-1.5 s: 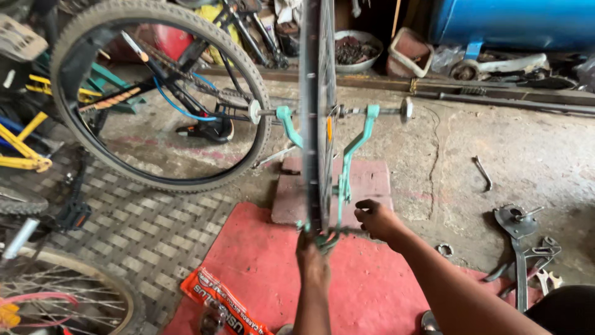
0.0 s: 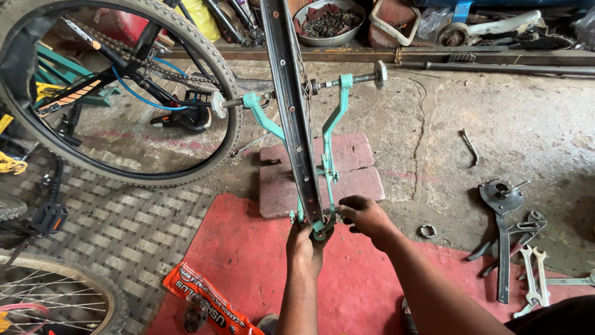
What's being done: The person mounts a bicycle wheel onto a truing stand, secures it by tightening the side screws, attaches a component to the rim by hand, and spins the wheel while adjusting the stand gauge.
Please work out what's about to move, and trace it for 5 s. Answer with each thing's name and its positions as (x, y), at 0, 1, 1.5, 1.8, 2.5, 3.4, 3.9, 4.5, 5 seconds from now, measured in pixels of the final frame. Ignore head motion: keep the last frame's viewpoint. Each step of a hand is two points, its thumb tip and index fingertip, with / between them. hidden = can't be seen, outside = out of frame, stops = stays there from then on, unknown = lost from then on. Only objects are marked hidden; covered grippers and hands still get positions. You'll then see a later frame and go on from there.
left hand: (311, 220)/(314, 210) (314, 214)/(316, 210) (316, 213)/(315, 212) (316, 213)/(315, 212) (313, 214)/(314, 212) (297, 226)/(290, 228) (307, 219)/(314, 219) (308, 215)/(313, 215) (302, 215)/(308, 217)
right hand: (341, 207)/(340, 204) (338, 174)/(336, 175) (339, 171)/(337, 176) (340, 170)/(340, 179) (336, 172)/(338, 180) (350, 183)/(347, 193) (347, 183)/(346, 188) (341, 181)/(335, 182) (339, 193)/(336, 189)

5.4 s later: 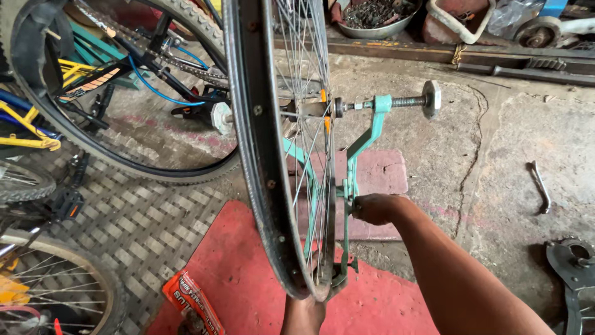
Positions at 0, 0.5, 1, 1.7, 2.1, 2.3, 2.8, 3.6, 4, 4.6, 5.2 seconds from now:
bare spoked bicycle wheel: (286, 119) (286, 119) (286, 119) (267, 106) (250, 117) (242, 111) (233, 154) (237, 158) (182, 153) (178, 126) (183, 123)
ring-shaped metal spoke wrench: (460, 285) (460, 285) (460, 285) hidden hidden hidden (446, 94) (310, 88) (116, 111) (85, 90) (37, 97)
mint-green truing stand: (341, 191) (340, 193) (337, 186) (318, 205) stops
left hand: (309, 246)/(317, 247) (316, 246)/(325, 249) (310, 244)/(320, 248) (269, 246)/(284, 252) (227, 251)/(253, 219) (294, 235)/(269, 219) (232, 208)/(220, 198) (163, 169)/(138, 141) (85, 140)/(56, 94) (60, 126)/(43, 80) (72, 133)/(62, 90)
right hand: (353, 215)/(357, 215) (352, 210)/(354, 207) (354, 205)/(359, 212) (409, 245)/(418, 247) (424, 285)/(438, 282) (416, 257)/(427, 251) (451, 91)/(449, 87) (329, 110)/(339, 101) (180, 120)/(189, 103) (164, 104)/(156, 93) (138, 118)/(129, 99)

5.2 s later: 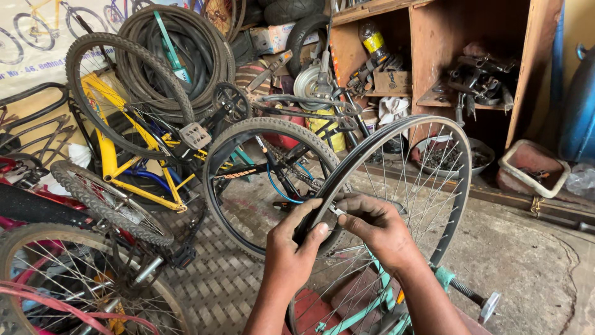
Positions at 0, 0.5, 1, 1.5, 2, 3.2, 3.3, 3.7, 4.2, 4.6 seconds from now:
ring-shaped metal spoke wrench: (337, 211) (345, 199) (353, 211) (337, 213) (350, 206) (337, 211) (337, 211) (356, 197) (336, 215) (359, 194)
left hand: (323, 225)/(319, 201) (324, 220)/(319, 197) (342, 214)/(334, 208) (327, 211)/(324, 210) (319, 218)/(318, 201) (319, 220)/(321, 200) (319, 220)/(321, 200) (319, 219)/(314, 196) (326, 216)/(327, 216) (317, 215)/(316, 199)
right hand: (341, 220)/(335, 208) (354, 200)/(348, 206) (367, 203)/(353, 201) (342, 236)/(347, 209) (354, 212)/(350, 210) (342, 215)/(339, 212) (339, 217)/(338, 217) (360, 204)/(350, 204) (341, 232)/(339, 206) (364, 204)/(352, 207)

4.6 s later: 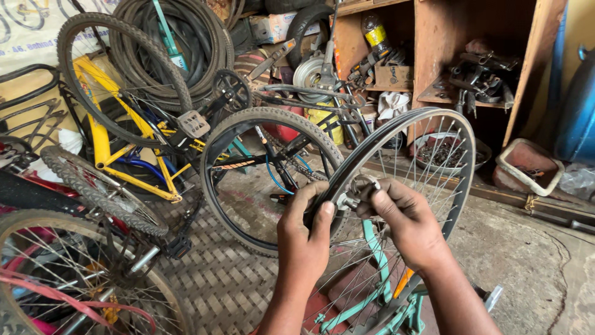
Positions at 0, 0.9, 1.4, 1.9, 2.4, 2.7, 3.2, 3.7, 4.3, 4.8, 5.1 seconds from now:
bare spoked bicycle wheel: (387, 228) (388, 227) (389, 229) (385, 229) (383, 231) (386, 230) (397, 225) (403, 224) (397, 227) (391, 228) (390, 225)
ring-shaped metal spoke wrench: (368, 185) (366, 194) (345, 202) (350, 205) (348, 202) (349, 204) (353, 200) (351, 195) (350, 202) (352, 195) (349, 197)
left hand: (327, 204)/(326, 188) (331, 207)/(328, 187) (334, 207)/(331, 205) (336, 208)/(331, 200) (348, 218)/(337, 209) (353, 224)/(345, 209) (334, 215)/(334, 187) (338, 215)/(338, 188) (335, 215)/(334, 189) stops
right hand: (373, 195)/(361, 198) (382, 194)/(368, 184) (354, 226)/(352, 206) (365, 206)/(348, 215) (358, 213)/(346, 189) (359, 210)/(348, 189) (352, 202)/(354, 181) (355, 197)/(351, 186) (351, 209)/(354, 201) (345, 211)/(357, 206) (342, 209)/(359, 179)

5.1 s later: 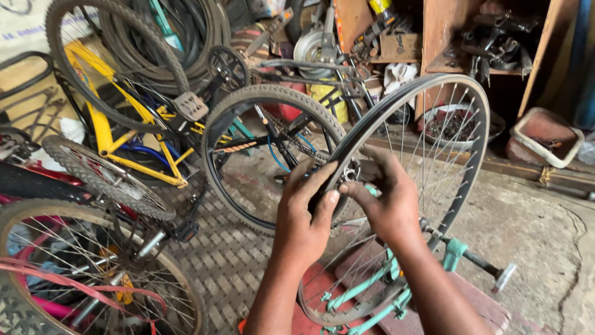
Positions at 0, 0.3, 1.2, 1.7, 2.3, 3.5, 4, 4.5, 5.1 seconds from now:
bare spoked bicycle wheel: (393, 200) (388, 198) (386, 200) (377, 204) (375, 211) (395, 216) (387, 209) (376, 205) (392, 196)
ring-shaped metal spoke wrench: (350, 172) (353, 172) (369, 165) (379, 160) (379, 179) (390, 176) (402, 175) (418, 183) (471, 206)
left hand: (331, 192)/(331, 164) (332, 190)/(331, 160) (329, 187)/(330, 158) (331, 188)/(329, 155) (324, 256)/(318, 232) (342, 222)/(341, 200) (318, 215)/(321, 198) (326, 251)/(340, 266) (353, 258)/(355, 267)
right hand: (342, 186)/(360, 153) (341, 173)/(344, 157) (341, 182)/(351, 173) (365, 174)/(370, 174) (381, 188)/(381, 201) (367, 203)/(394, 170) (381, 192)/(399, 182) (409, 190)/(418, 192) (458, 213)/(466, 219)

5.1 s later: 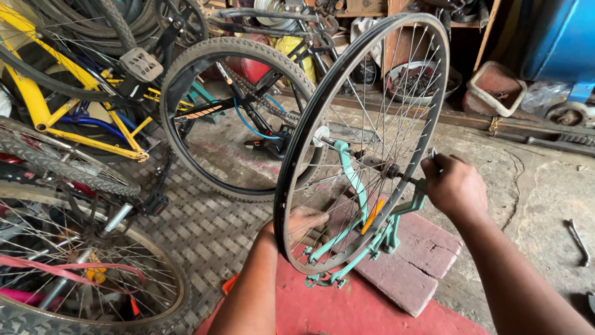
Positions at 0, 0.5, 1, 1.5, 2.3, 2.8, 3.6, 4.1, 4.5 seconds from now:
bare spoked bicycle wheel: (363, 149) (360, 158) (398, 164) stops
ring-shaped metal spoke wrench: (433, 156) (449, 135) (444, 152) (437, 153) (427, 154) (420, 157) (435, 243) (445, 273) (432, 250)
mint-green truing stand: (376, 233) (374, 239) (385, 235) (386, 240) (397, 224) (401, 227) (394, 228) (389, 232) (394, 228)
left hand: (328, 217)/(330, 225) (348, 225)/(352, 236) (381, 224)/(386, 225) (305, 172)/(298, 174) (357, 164)/(361, 150) (358, 165)/(364, 158) (366, 273)/(361, 267) (371, 268)/(382, 274) (383, 269)/(394, 274)
right hand: (422, 164)/(429, 170) (441, 143)/(442, 140) (443, 155)/(445, 152) (441, 163)/(437, 152) (421, 161)/(429, 159) (417, 166)/(422, 159) (431, 242)/(432, 246) (433, 263)/(430, 277) (421, 250)/(421, 255)

